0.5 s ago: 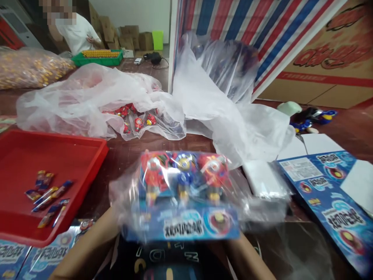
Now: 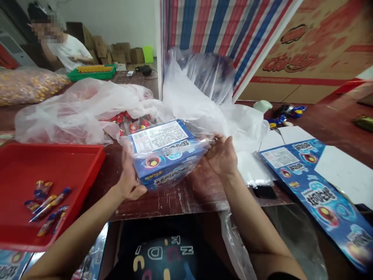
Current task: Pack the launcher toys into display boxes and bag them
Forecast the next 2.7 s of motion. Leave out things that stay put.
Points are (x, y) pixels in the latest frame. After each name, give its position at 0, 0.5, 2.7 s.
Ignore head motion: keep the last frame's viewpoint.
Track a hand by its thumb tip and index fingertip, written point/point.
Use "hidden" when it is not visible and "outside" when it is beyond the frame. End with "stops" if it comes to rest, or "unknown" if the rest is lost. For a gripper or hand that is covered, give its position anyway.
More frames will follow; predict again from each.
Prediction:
blue display box filled with launcher toys: (168, 154) (166, 156) (160, 155)
clear plastic bag: (169, 152) (162, 147) (155, 148)
left hand: (146, 193)/(121, 147) (109, 143)/(112, 139) (57, 123)/(67, 133)

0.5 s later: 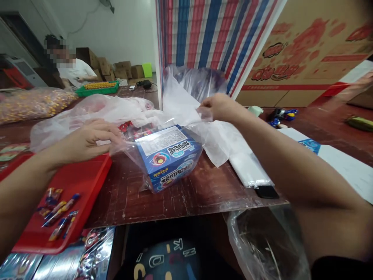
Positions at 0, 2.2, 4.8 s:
blue display box filled with launcher toys: (169, 157) (164, 155) (153, 160)
clear plastic bag: (165, 149) (159, 150) (154, 164)
left hand: (120, 147)/(122, 144) (83, 131)/(89, 139) (135, 147)/(136, 155)

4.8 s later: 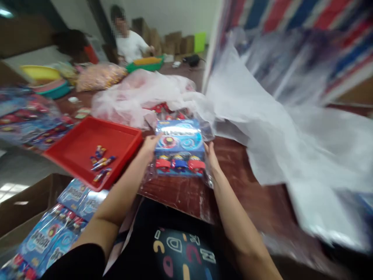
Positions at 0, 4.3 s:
right hand: (215, 139)/(198, 138) outside

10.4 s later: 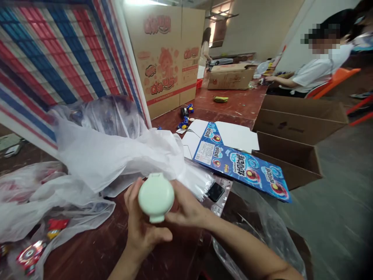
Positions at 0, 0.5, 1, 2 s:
pale green bottle: (156, 198) (172, 110) (169, 116) (170, 119)
right hand: (159, 221)/(157, 184) (171, 121)/(175, 113) (168, 127)/(177, 118) (216, 156)/(218, 153)

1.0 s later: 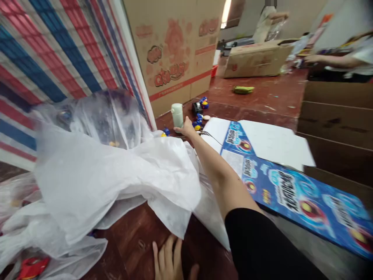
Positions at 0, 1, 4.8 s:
blue and white folding display box: (274, 175) (286, 177) outside
left hand: (182, 255)/(179, 238) outside/(168, 271) unknown
right hand: (176, 129)/(187, 117) (251, 182)/(253, 176) outside

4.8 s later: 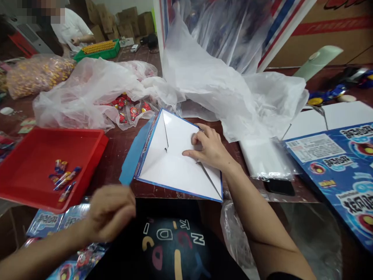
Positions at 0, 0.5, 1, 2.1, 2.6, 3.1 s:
blue and white folding display box: (175, 156) (166, 157) (176, 106) (145, 107) (151, 134) (139, 108)
left hand: (142, 185)/(143, 194) (142, 189)/(154, 177) unknown
right hand: (183, 153)/(194, 143) (225, 155)/(223, 144) (209, 148)/(214, 143) (163, 140)/(165, 140) (174, 147)/(168, 150) (167, 142)/(170, 139)

